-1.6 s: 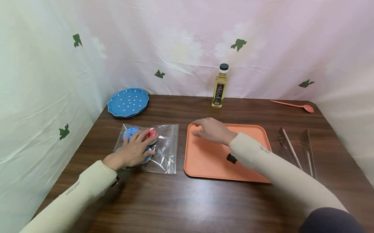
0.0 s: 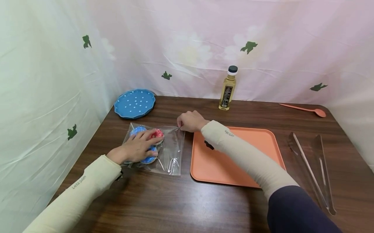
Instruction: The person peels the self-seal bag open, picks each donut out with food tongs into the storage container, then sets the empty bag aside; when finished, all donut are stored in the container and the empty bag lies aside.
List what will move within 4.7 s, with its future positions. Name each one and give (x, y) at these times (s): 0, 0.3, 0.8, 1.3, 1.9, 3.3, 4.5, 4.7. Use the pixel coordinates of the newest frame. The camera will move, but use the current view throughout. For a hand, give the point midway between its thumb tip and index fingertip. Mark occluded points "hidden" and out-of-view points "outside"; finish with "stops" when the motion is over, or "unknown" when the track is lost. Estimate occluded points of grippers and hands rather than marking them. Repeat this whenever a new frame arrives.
right hand: (183, 128) (185, 129) (188, 130) (180, 130) (187, 130) (181, 140) (179, 156) (183, 155)

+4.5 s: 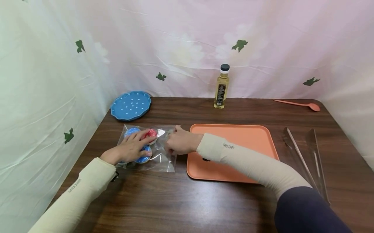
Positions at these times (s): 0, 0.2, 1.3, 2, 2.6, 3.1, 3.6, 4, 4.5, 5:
metal food tongs: (309, 162) (309, 162) (309, 162) (309, 162) (309, 162) (309, 162) (309, 162) (313, 164) (312, 161) (285, 135)
left hand: (155, 146) (156, 146) (155, 146) (154, 143) (156, 141) (155, 141) (151, 136) (147, 135) stops
right hand: (175, 155) (178, 155) (177, 166) (183, 175) (199, 173) (250, 156) (308, 162) (320, 178) (323, 174) (299, 145)

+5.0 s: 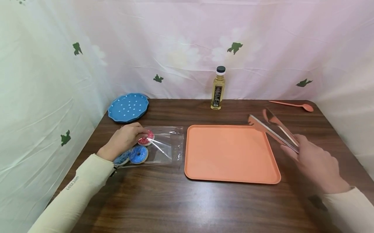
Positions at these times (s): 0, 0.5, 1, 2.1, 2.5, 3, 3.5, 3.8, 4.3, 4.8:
metal food tongs: (279, 134) (237, 133) (202, 138) (193, 140) (193, 139) (192, 137) (190, 138) (193, 137) (178, 141) (176, 139)
right hand: (293, 144) (253, 146) (220, 146) (214, 145) (214, 144) (212, 142) (208, 142) (211, 142) (196, 145) (194, 144)

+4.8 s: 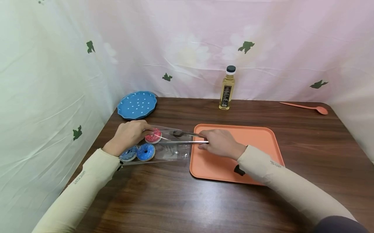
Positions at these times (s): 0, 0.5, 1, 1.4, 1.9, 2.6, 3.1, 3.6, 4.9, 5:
metal food tongs: (184, 138) (176, 136) (182, 137) (196, 139) (191, 139) (208, 139) (226, 138) (237, 138) (233, 132) (226, 134)
red sprinkled donut: (153, 135) (154, 135) (157, 136) (169, 139) (169, 139) (184, 137) (202, 133) (213, 134) (219, 131) (219, 131)
right hand: (201, 144) (192, 138) (198, 140) (211, 143) (205, 143) (226, 146) (245, 148) (256, 150) (252, 140) (246, 141)

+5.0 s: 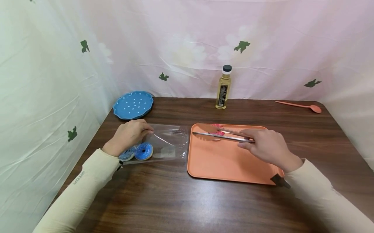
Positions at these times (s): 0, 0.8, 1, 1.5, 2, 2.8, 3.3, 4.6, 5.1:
metal food tongs: (223, 133) (190, 144) (183, 145) (172, 146) (178, 145) (181, 143) (200, 141) (264, 139) (274, 142)
blue sprinkled donut: (144, 151) (144, 151) (144, 151) (144, 151) (152, 149) (159, 146) (178, 141) (235, 130) (245, 134)
right hand: (243, 140) (209, 148) (199, 147) (187, 146) (194, 146) (195, 146) (214, 144) (281, 149) (291, 151)

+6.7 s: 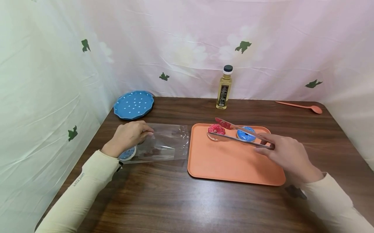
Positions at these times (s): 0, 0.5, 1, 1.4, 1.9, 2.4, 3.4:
metal food tongs: (242, 135) (221, 137) (198, 141) (188, 144) (177, 139) (161, 136) (173, 137)
right hand: (260, 144) (239, 146) (214, 145) (203, 149) (195, 147) (175, 140) (188, 141)

